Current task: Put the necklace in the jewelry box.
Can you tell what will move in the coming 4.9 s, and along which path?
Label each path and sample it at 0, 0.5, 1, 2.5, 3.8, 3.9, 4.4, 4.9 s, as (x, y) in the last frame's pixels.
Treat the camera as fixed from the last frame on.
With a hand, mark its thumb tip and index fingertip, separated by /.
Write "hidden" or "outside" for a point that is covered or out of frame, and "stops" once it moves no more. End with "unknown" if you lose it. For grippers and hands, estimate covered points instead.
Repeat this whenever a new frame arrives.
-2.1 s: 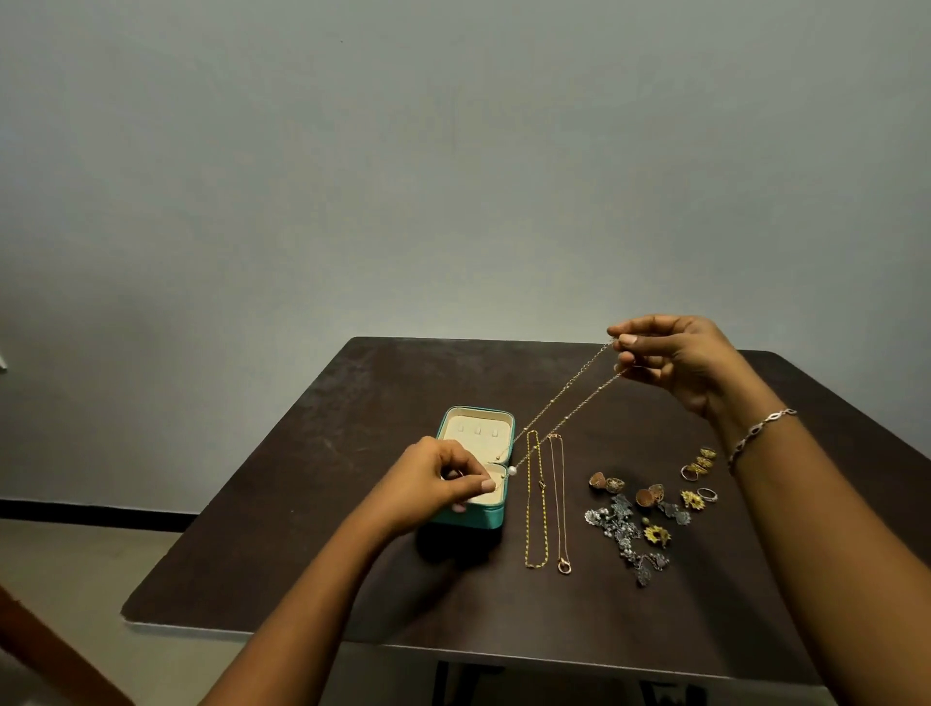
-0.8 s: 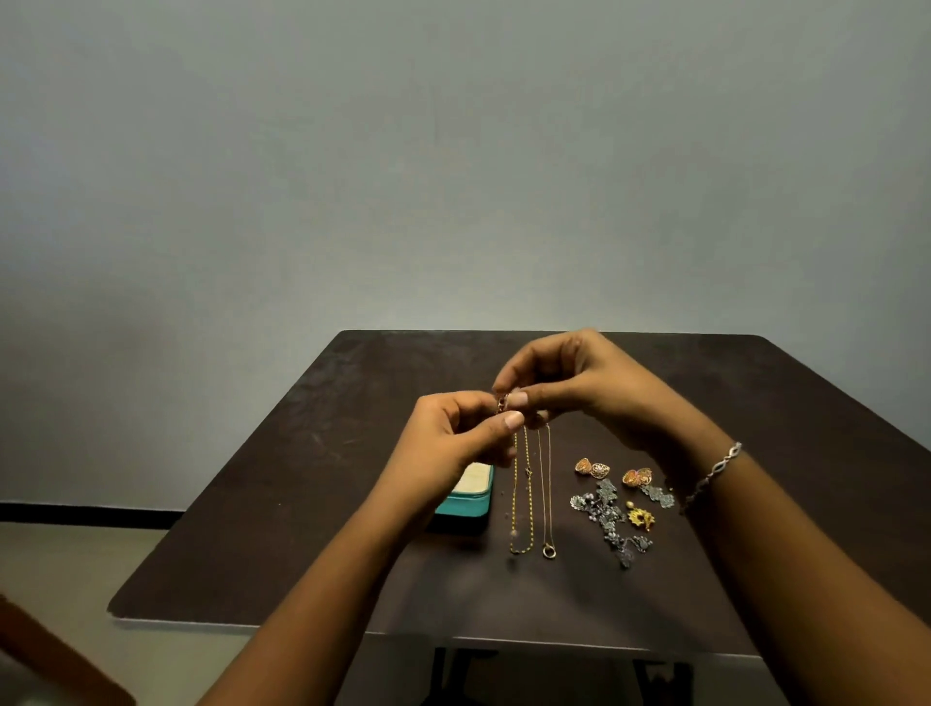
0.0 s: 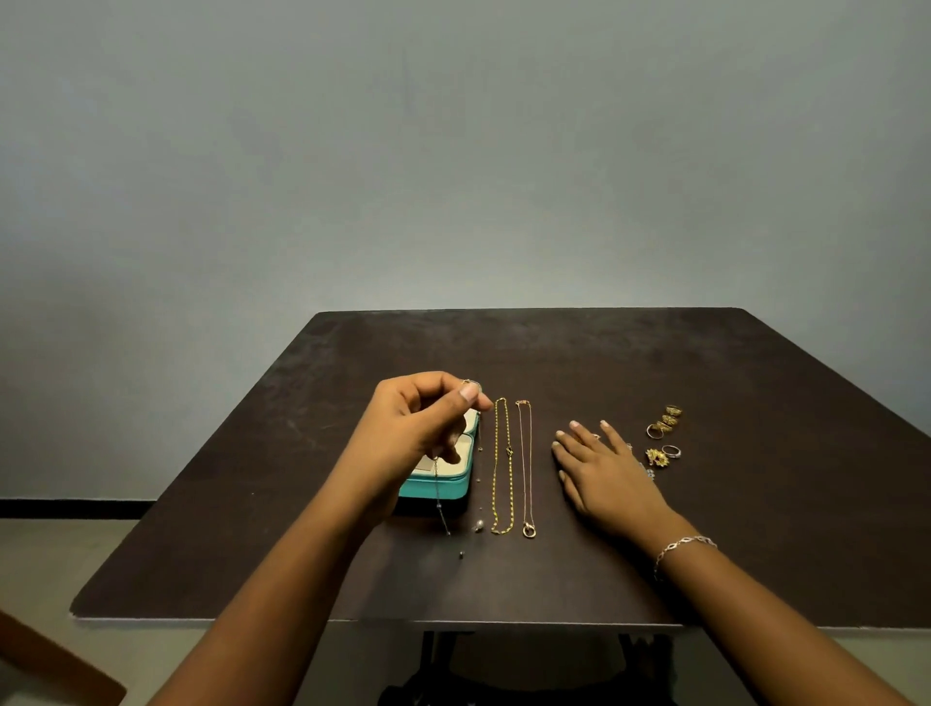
gold necklace with pearl pendant: (460, 488) (484, 495) (501, 457) (555, 431) (554, 452) (561, 442) (555, 456) (551, 454)
pile of earrings and rings: (647, 454) (675, 416) (675, 445) stops
left hand: (474, 383)/(492, 409) (483, 376)/(510, 405) (505, 348)/(529, 374) (547, 339)/(535, 337) (556, 395)/(547, 388) (556, 388)/(547, 380) (517, 378)/(515, 377) (451, 380)/(454, 384)
right hand: (567, 475)/(569, 469) (640, 452)/(642, 443) (561, 421)/(536, 414) (560, 535)/(561, 520) (560, 525)/(544, 510) (565, 526)/(546, 505) (562, 539)/(554, 512) (507, 544)/(505, 520)

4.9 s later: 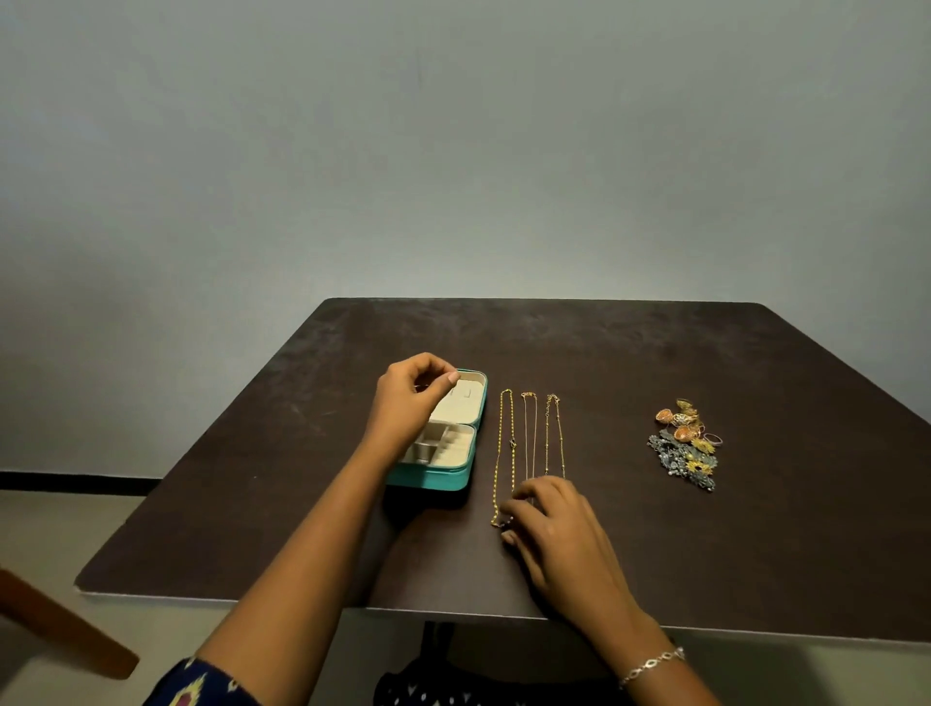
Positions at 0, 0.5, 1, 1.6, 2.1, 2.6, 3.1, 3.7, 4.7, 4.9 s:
gold beaded chain: (505, 457) (505, 457) (505, 457) (503, 453) (499, 439) (498, 435) (506, 458) (502, 458) (509, 437) (512, 435)
left hand: (454, 374)/(457, 378) (497, 366)/(498, 355) (510, 390)/(507, 375) (500, 380)/(490, 374) (490, 350)/(495, 353) (484, 334)/(492, 335) (494, 395)/(514, 392) (517, 412)/(521, 389) (475, 402)/(485, 389) (480, 419)/(487, 406)
right hand: (507, 543)/(506, 518) (487, 529)/(496, 513) (499, 573)/(497, 522) (483, 543)/(500, 528) (486, 540)/(485, 531) (535, 473)/(543, 490) (545, 472)/(520, 424) (530, 463)/(505, 405) (583, 477)/(563, 454) (573, 439)/(560, 425)

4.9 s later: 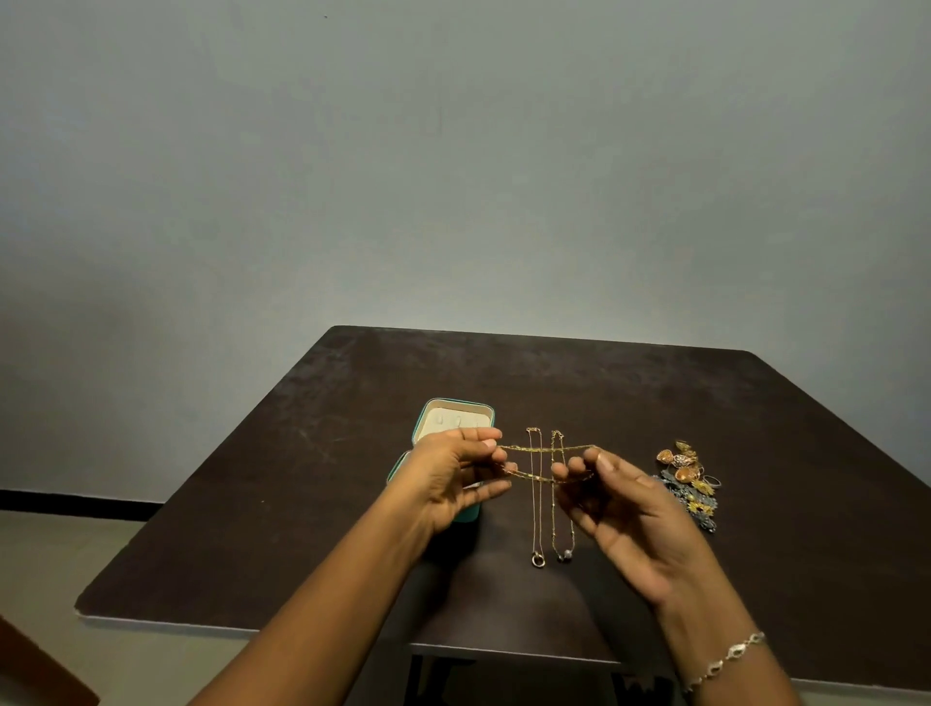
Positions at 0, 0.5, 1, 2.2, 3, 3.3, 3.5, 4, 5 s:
gold beaded chain: (541, 463) (595, 478) (568, 470) (438, 430) (438, 431) (438, 429) (440, 431) stops
left hand: (496, 448)/(503, 436) (412, 408)/(420, 409) (424, 437)/(405, 420) (417, 430)/(424, 426) (418, 429)/(425, 427) (416, 427)/(424, 424) (418, 428)/(426, 424) (416, 429)/(422, 413) (416, 433)/(417, 423)
right hand: (595, 469)/(577, 456) (590, 439)/(575, 448) (562, 432)/(549, 443) (437, 388)/(431, 400) (442, 445)/(440, 411) (439, 429)/(436, 402) (441, 423)/(441, 394) (476, 373)/(463, 366) (550, 550)/(536, 548)

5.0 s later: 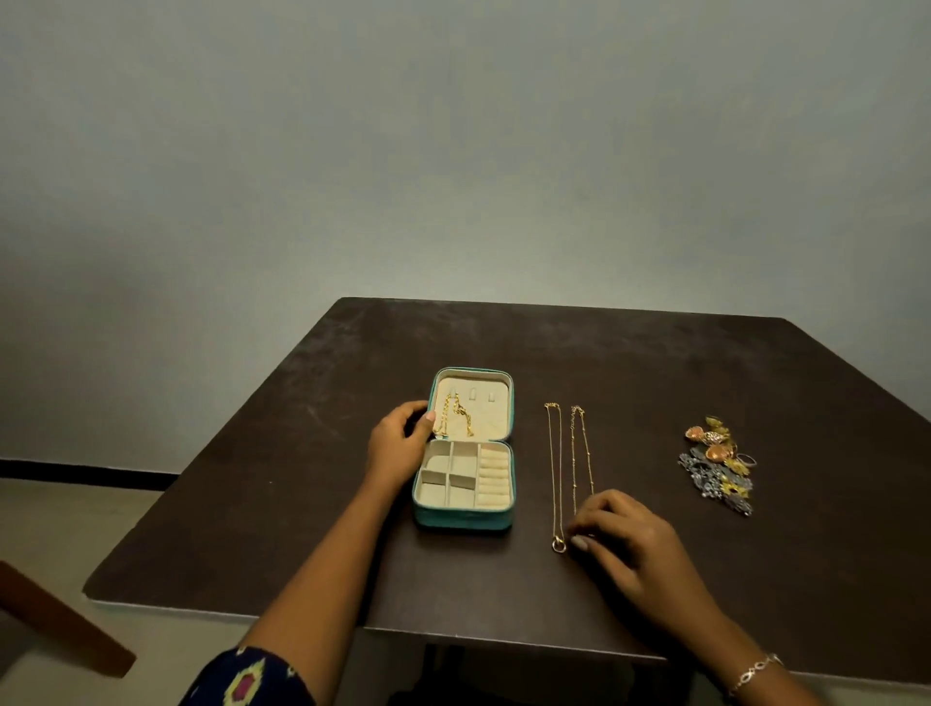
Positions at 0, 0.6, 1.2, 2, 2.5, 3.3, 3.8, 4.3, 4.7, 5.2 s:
thin necklace with ring pendant: (556, 476) (556, 476) (556, 476) (566, 468) (570, 462) (586, 518) (581, 513) (569, 512) (571, 510) (576, 523)
left hand: (429, 411)/(430, 401) (455, 344)/(461, 337) (551, 381)/(552, 379) (558, 382)/(555, 384) (553, 364)/(563, 365) (543, 412)/(565, 404) (560, 454)/(568, 458) (569, 451)/(582, 458) (573, 450)/(586, 443) (583, 442)/(594, 425)
right hand: (575, 538)/(560, 535) (566, 560)/(560, 552) (564, 566)/(565, 560) (565, 562)/(572, 556) (566, 592)/(570, 584) (635, 492)/(600, 467) (590, 539)/(568, 465) (586, 537)/(564, 483) (565, 557)/(535, 538) (605, 539)/(587, 506)

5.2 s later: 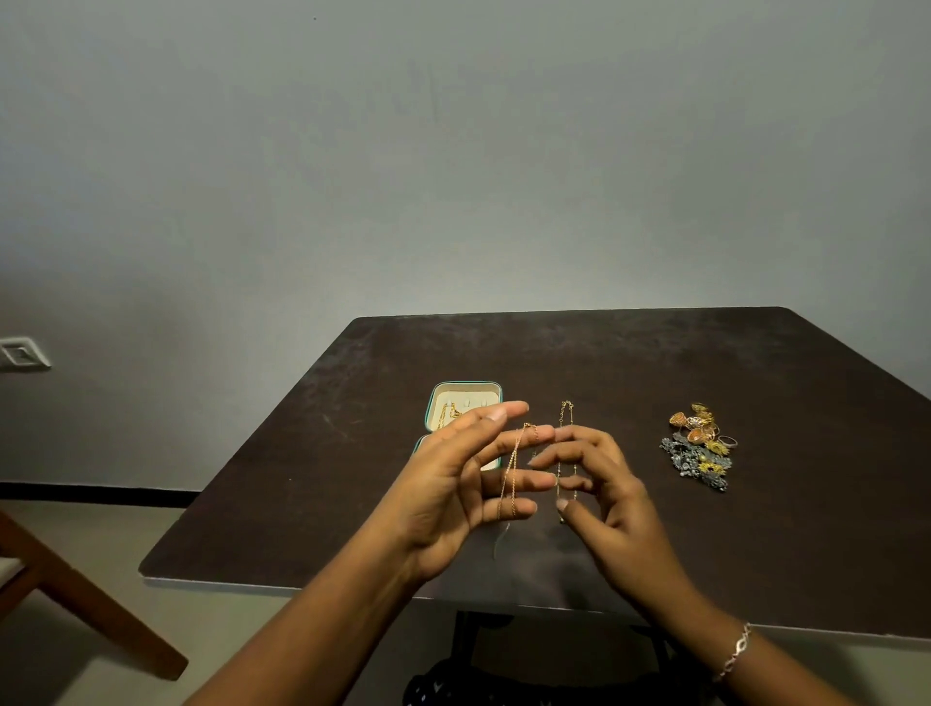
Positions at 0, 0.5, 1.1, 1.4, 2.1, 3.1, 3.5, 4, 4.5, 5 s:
thin necklace with ring pendant: (511, 480) (491, 450) (529, 465) (527, 491) (606, 517) (503, 407) (454, 399) (453, 407) (458, 413) (458, 415)
left hand: (513, 414)/(537, 404) (467, 374)/(507, 373) (494, 477)/(513, 449) (486, 466)/(519, 446) (413, 392)/(414, 401) (437, 409)/(438, 399) stops
right hand: (555, 503)/(528, 471) (507, 553)/(484, 518) (558, 459)/(531, 479) (534, 476)/(523, 510) (575, 452)/(558, 482) (488, 351)/(483, 366) (448, 352)/(442, 363) (449, 360)/(448, 368) (472, 407)/(466, 376) (470, 389)/(461, 365)

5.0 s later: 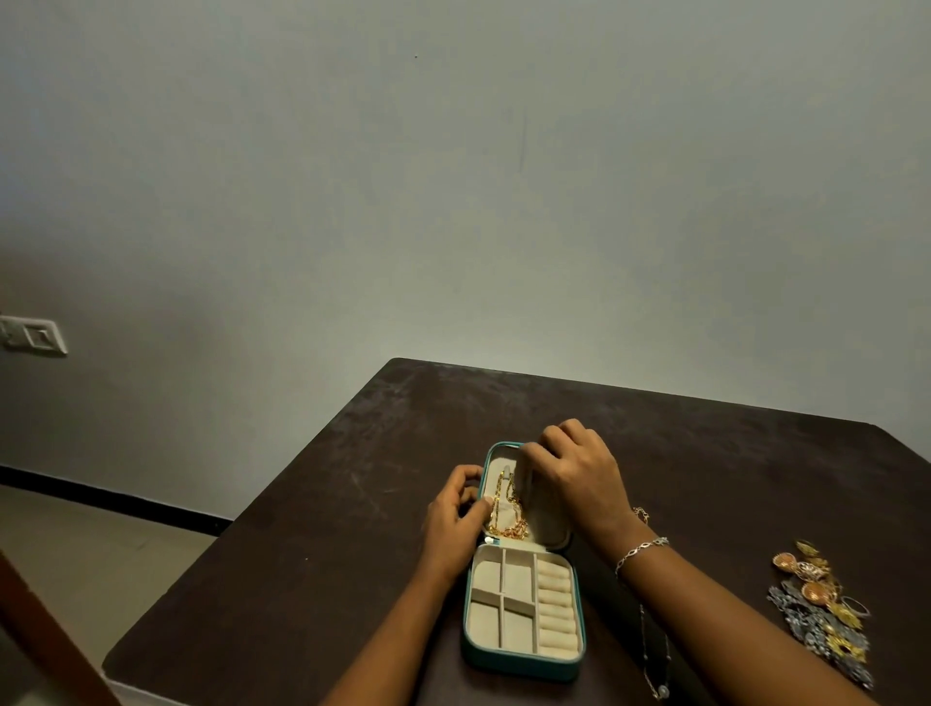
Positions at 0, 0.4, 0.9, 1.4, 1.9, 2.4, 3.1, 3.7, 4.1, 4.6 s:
gold necklace with pearl pendant: (655, 633) (655, 633) (655, 633) (655, 633) (655, 633) (655, 633) (675, 604) (712, 613) (717, 618) outside
left hand: (489, 500)/(495, 480) (487, 500)/(493, 478) (483, 498)/(488, 479) (474, 495)/(478, 484) (579, 441)/(578, 427) (638, 513)/(634, 499) (631, 491)/(644, 502) (634, 491)/(663, 494) (636, 488)/(657, 489) (697, 524)/(718, 520)
right hand: (533, 478)/(530, 450) (532, 454)/(539, 430) (593, 473)/(592, 451) (690, 705)/(644, 649) outside outside/(657, 705) outside outside outside/(696, 677) outside

